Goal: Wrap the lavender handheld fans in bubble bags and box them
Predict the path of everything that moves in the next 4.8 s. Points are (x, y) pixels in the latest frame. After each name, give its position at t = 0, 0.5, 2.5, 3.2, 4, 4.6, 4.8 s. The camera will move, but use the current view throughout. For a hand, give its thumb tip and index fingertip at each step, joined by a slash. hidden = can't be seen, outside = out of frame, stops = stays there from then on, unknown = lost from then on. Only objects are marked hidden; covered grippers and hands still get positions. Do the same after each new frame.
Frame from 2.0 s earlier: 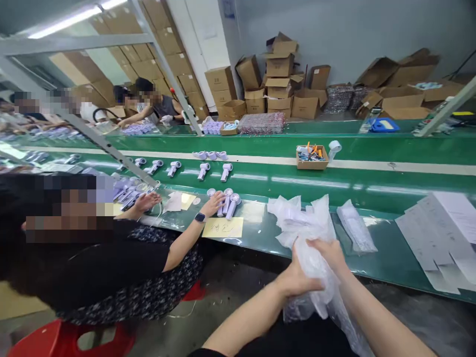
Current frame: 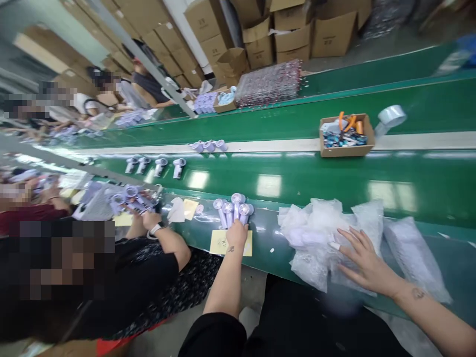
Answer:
lavender handheld fan: (244, 214) (385, 281) (437, 303) outside outside outside outside
bubble bag: hidden hidden (405, 308) (382, 314) (409, 350) outside outside
left hand: (246, 225)/(240, 224) (383, 275)/(373, 282) (401, 306)/(383, 290) outside outside outside outside
right hand: (342, 264)/(336, 250) (421, 277)/(387, 265) outside/(458, 298) outside outside outside unknown

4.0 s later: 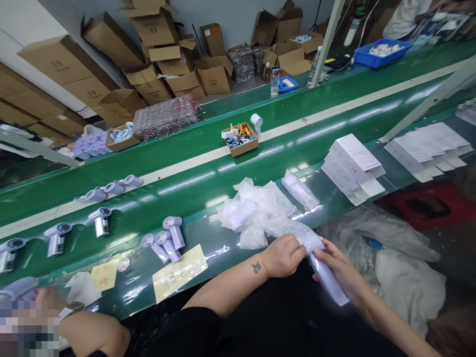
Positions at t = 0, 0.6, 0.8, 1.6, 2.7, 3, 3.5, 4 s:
lavender handheld fan: (324, 268) (368, 234) (404, 213) (353, 137) (364, 139) (343, 143) (356, 138) (344, 145)
bubble bag: (294, 231) (370, 223) (391, 204) (346, 136) (363, 130) (339, 138) (353, 134) (341, 143)
white product box: (359, 156) (359, 156) (359, 156) (352, 139) (341, 167) (335, 159) stops
left hand: (300, 257)/(302, 259) (348, 226)/(344, 231) (367, 213)/(359, 219) (313, 146)/(308, 150) (351, 138)/(339, 138) (322, 139)/(314, 142) (336, 150)/(328, 140) (330, 150)/(318, 146)
right hand: (314, 251)/(315, 239) (368, 235)/(377, 245) (399, 226)/(412, 236) (378, 141)/(370, 137) (331, 150)/(334, 150) (347, 156)/(344, 144) (328, 171)/(334, 157) (331, 170)/(330, 154)

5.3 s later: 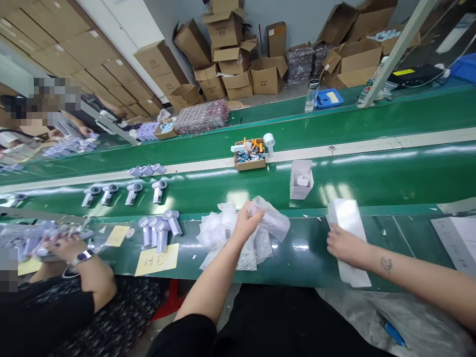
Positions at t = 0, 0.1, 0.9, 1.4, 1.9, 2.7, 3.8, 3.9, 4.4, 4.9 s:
bubble-wrapped lavender fan: (271, 218) (254, 215) (303, 229) (297, 208) (294, 179) stops
white product box: (347, 220) (347, 223) (302, 240) (296, 203) (297, 177) stops
lavender handheld fan: (173, 221) (173, 221) (173, 221) (173, 221) (164, 223) (303, 269) (326, 280) (313, 283) (297, 299) (302, 301)
bubble bag: hidden hidden hidden hidden hidden (257, 233) (285, 232) (289, 234) (271, 251) (298, 302)
left hand: (263, 208)/(260, 210) (242, 206)/(240, 209) (299, 241)/(294, 233) (252, 239)/(253, 235) (175, 228)/(171, 231) (260, 255)/(263, 256) (291, 253)/(291, 258) (294, 256)/(296, 260) (273, 273)/(277, 276) (291, 276)/(289, 283)
right hand: (335, 250)/(335, 258) (334, 233)/(326, 236) (293, 249)/(295, 227) (293, 219)/(294, 205) (264, 192)/(271, 184) (301, 263)/(303, 253) (323, 272)/(319, 258) (313, 275)/(308, 258) (290, 281)/(294, 272) (315, 295)/(320, 305)

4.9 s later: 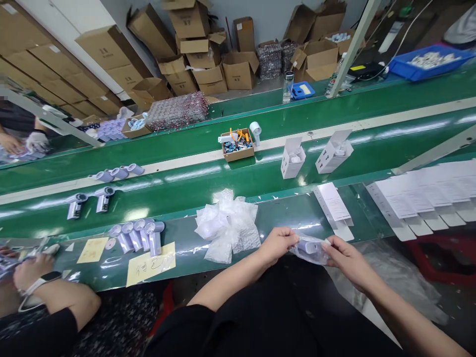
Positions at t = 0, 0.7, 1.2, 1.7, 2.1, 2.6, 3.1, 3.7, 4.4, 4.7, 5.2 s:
lavender handheld fan: (311, 250) (292, 206) (295, 213) hidden hidden hidden hidden hidden hidden hidden hidden
bubble bag: (309, 249) (279, 210) (285, 212) (302, 211) (287, 215) hidden hidden (304, 153) stops
white product box: (333, 207) (312, 205) (291, 226) (301, 231) (287, 218) (296, 186) (304, 156) stops
lavender handheld fan: (155, 237) (155, 237) (155, 237) (155, 237) (155, 237) (155, 237) (175, 233) (280, 242) (291, 238) stops
bubble bag: hidden hidden hidden hidden hidden hidden hidden (228, 204) (283, 201) (284, 198) (278, 214)
left hand: (299, 234)/(297, 241) (270, 197)/(268, 205) (283, 220)/(273, 217) (295, 220)/(291, 213) (304, 226)/(294, 215) (182, 237)/(183, 238) (171, 238)/(177, 244) (233, 209)/(242, 206) (279, 209)/(280, 208) (276, 222)/(281, 216) (268, 226)/(271, 225)
right hand: (320, 243)/(324, 251) (319, 197)/(311, 198) (300, 234)/(292, 212) (295, 236)/(292, 221) (294, 233)/(292, 217) unknown

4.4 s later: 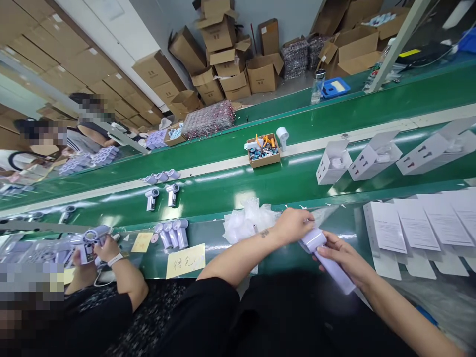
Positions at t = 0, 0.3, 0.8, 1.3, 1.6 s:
bubble bag: (318, 217) (320, 214) (310, 229) (305, 232) (307, 228)
left hand: (314, 226)/(315, 225) (311, 241)/(316, 234) (299, 241)/(301, 240) (311, 253)/(314, 252) (314, 254)/(316, 253)
right hand: (318, 248)/(314, 232) (320, 248)/(320, 230) (320, 249)/(326, 248) (322, 251)/(329, 247) (324, 251)/(331, 251)

